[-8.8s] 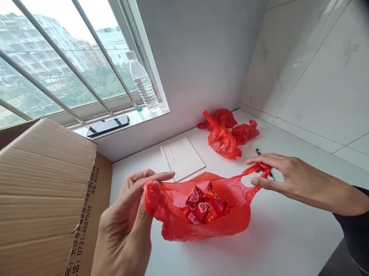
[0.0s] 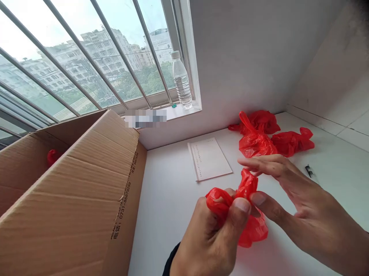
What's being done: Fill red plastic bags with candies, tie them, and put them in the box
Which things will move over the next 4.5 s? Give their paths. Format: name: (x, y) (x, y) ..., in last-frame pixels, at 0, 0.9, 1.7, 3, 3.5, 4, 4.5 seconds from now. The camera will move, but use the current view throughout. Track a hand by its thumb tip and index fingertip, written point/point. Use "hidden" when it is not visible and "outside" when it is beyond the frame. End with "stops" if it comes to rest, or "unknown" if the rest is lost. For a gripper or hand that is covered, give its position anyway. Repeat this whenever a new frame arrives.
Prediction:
red plastic bag of candies: (247, 217) (239, 221) (228, 229) (223, 228) (226, 238) (225, 240) (222, 245)
left hand: (246, 197)/(259, 225) (215, 193)/(237, 187) (196, 250)/(204, 230) (220, 234)/(211, 208) (208, 238)/(191, 215) (194, 229)/(193, 208) (180, 224)/(183, 254)
right hand: (253, 199)/(243, 174) (228, 188)/(215, 185) (259, 208)/(262, 214) (233, 238)/(221, 209) (232, 227)/(219, 201) (242, 227)/(225, 212) (249, 235)/(259, 255)

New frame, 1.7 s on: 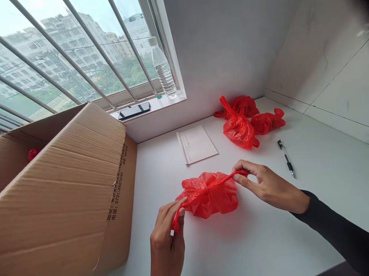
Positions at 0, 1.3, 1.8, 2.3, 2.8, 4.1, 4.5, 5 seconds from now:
red plastic bag of candies: (209, 195) (207, 198) (209, 205) (208, 206) (206, 209) (205, 217) (203, 218) (210, 241)
left hand: (183, 215)/(189, 199) (205, 203)/(196, 184) (195, 207)/(180, 193) (182, 202)/(181, 186) (169, 200)/(174, 222) (197, 211)/(197, 217) (196, 216)/(194, 211) (198, 222)/(184, 211)
right hand: (233, 174)/(236, 180) (216, 204)/(206, 184) (214, 195)/(204, 178) (221, 193)/(209, 186) (226, 198)/(234, 212) (220, 236)/(208, 235) (230, 268)/(199, 250) outside/(211, 262)

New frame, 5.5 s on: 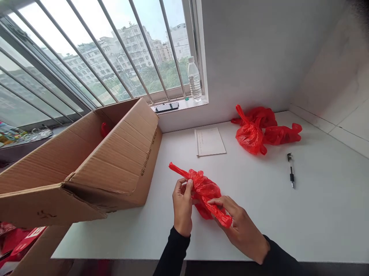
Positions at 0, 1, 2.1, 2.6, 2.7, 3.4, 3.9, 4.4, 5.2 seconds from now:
red plastic bag of candies: (205, 195) (196, 195) (200, 175) (197, 170) (199, 172) (165, 137) (168, 135) stops
red plastic bag of candies: (250, 137) (250, 137) (250, 137) (250, 137) (250, 137) (250, 137) (250, 137) (218, 167) (213, 176)
left hand: (194, 179)/(194, 183) (181, 170)/(180, 175) (173, 168)/(179, 174) (178, 168)/(184, 163) (191, 172)/(190, 159) (163, 128)/(159, 127) (179, 140)/(176, 134) (209, 161)/(209, 155) (199, 164)/(202, 159)
right hand: (217, 216)/(208, 207) (206, 203)/(201, 203) (206, 153)/(203, 159) (206, 149)/(201, 153) (202, 147)/(198, 153) (225, 156)/(224, 154) (247, 132)/(258, 128) (217, 156)/(215, 153) (223, 156)/(222, 159)

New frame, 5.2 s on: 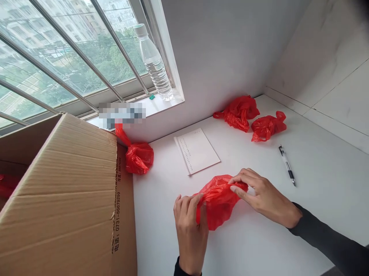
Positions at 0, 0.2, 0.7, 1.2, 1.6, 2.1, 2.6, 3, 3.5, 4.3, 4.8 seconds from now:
red plastic bag of candies: (217, 201) (215, 200) (220, 201) (214, 208) (217, 220) (219, 213) (217, 217) stops
left hand: (203, 205)/(205, 196) (183, 207)/(184, 203) (195, 223)/(196, 211) (192, 235)/(191, 216) (187, 228)/(187, 213) (196, 231)/(202, 234) (195, 232)/(200, 232) (193, 235)/(194, 240) (190, 237)/(193, 231) (171, 254)/(181, 253) (180, 246)/(187, 242)
right hand: (233, 187)/(230, 187) (249, 178)/(248, 180) (255, 197)/(252, 191) (243, 206)/(243, 217) (244, 213)/(236, 218) (237, 201)/(237, 207) (224, 220)/(218, 211) (223, 205)/(218, 205) (214, 209)/(226, 214) (217, 211)/(214, 213) (223, 201)/(218, 202)

